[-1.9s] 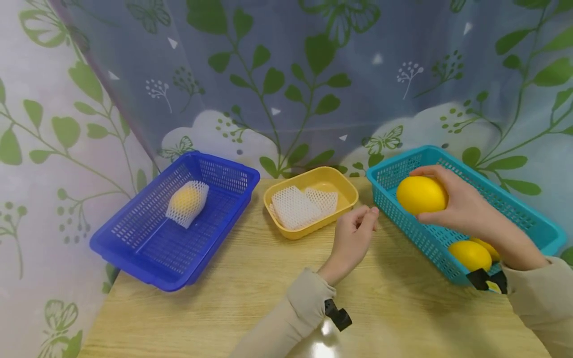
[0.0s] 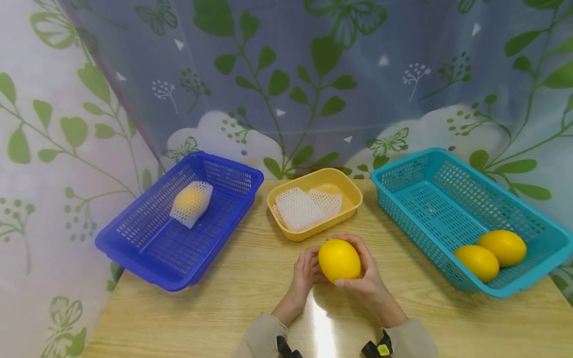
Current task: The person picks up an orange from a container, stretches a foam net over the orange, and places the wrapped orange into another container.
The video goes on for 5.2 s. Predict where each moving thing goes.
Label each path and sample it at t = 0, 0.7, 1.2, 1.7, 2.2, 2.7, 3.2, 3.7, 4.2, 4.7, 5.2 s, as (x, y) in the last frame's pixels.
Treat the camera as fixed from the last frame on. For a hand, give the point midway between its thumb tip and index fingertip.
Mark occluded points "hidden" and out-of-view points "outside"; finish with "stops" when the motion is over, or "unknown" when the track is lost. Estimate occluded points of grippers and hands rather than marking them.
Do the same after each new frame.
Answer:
yellow-orange citrus fruit: (339, 262) (334, 269) (336, 278) (337, 279) (336, 281) (335, 278) (331, 279) stops
left hand: (315, 246) (326, 253) (328, 256) (330, 254) (339, 266) (342, 273) (337, 270) stops
right hand: (335, 254) (329, 259) (327, 264) (328, 263) (330, 259) (336, 254) (339, 264) (342, 264) (341, 260) (346, 248) (322, 210)

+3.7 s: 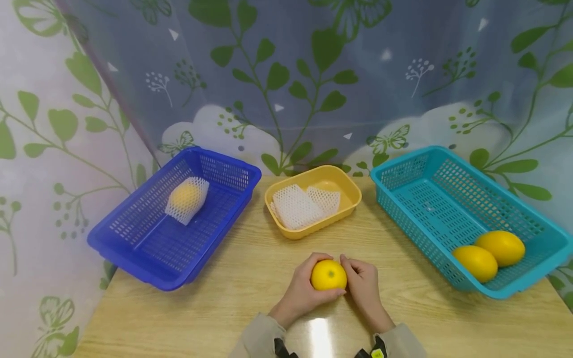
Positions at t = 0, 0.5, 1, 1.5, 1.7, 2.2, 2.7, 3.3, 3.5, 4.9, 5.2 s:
white foam net sleeve: (295, 206) (295, 206) (295, 206) (295, 206) (295, 206) (294, 206) (297, 200) (317, 178) (318, 185) (310, 215) (318, 224)
left hand: (336, 269) (336, 268) (337, 269) (335, 269) (334, 269) (333, 268) (334, 269) (334, 269) (331, 264) (304, 236) (301, 229)
right hand: (340, 262) (339, 259) (344, 247) (321, 209) (315, 204) (308, 207) (312, 196) (324, 194) (326, 205) (327, 238) (323, 246)

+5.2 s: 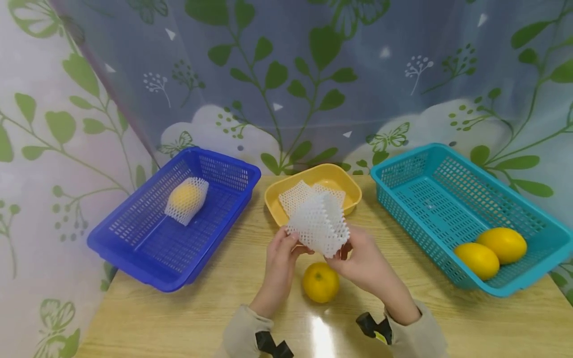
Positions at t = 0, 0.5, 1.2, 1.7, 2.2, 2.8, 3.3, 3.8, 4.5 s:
white foam net sleeve: (318, 223) (324, 251) (325, 272) (317, 274) (322, 274) (324, 280) stops
left hand: (301, 228) (306, 235) (310, 252) (299, 254) (291, 249) (299, 258) (304, 262) (300, 257) (327, 267)

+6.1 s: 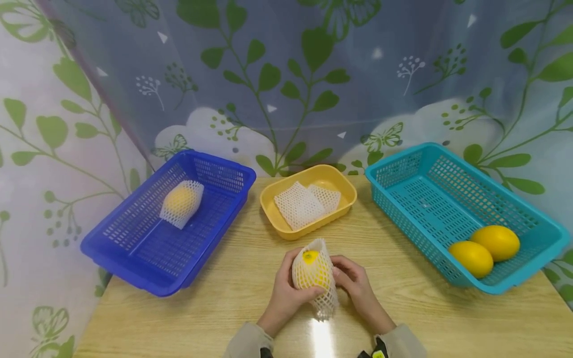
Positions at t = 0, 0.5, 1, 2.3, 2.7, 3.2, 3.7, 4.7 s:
yellow-orange citrus fruit: (312, 272) (313, 273) (313, 276) (320, 261) (321, 258) (318, 260) (313, 266) (307, 270)
white foam net sleeve: (314, 277) (315, 279) (314, 282) (320, 266) (321, 264) (319, 265) (314, 270) (307, 273)
left hand: (315, 262) (310, 257) (310, 258) (305, 254) stops
right hand: (327, 260) (326, 260) (329, 263) (338, 257) (339, 256) (336, 258) stops

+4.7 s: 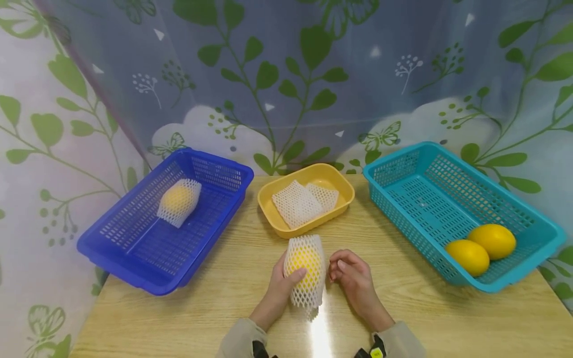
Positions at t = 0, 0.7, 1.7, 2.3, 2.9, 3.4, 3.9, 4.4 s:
yellow-orange citrus fruit: (304, 268) (281, 254) (175, 220) (186, 189) (208, 191) (217, 198) stops
white foam net sleeve: (304, 271) (281, 256) (176, 222) (187, 191) (211, 191) (220, 195) stops
left hand: (304, 253) (276, 238) (177, 205) (197, 183) (214, 188) (222, 194) stops
right hand: (333, 258) (334, 255) (298, 231) (245, 212) (220, 221) stops

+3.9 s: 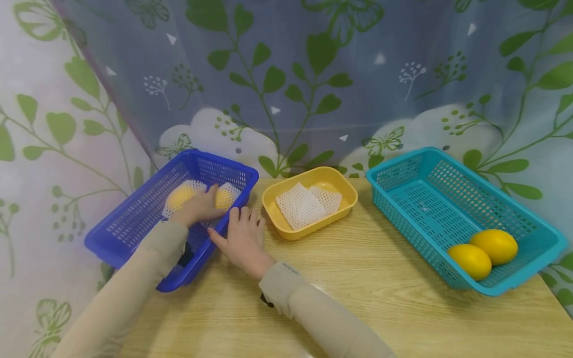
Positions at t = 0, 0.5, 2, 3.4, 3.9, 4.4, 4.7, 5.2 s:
yellow-orange citrus fruit: (469, 262) (469, 262) (469, 262) (469, 262) (467, 255) (465, 250) (464, 233) (441, 211)
left hand: (226, 196) (226, 196) (339, 183) (396, 212) (395, 215) (397, 210) (393, 218) (386, 250)
right hand: (225, 223) (225, 222) (370, 183) unknown

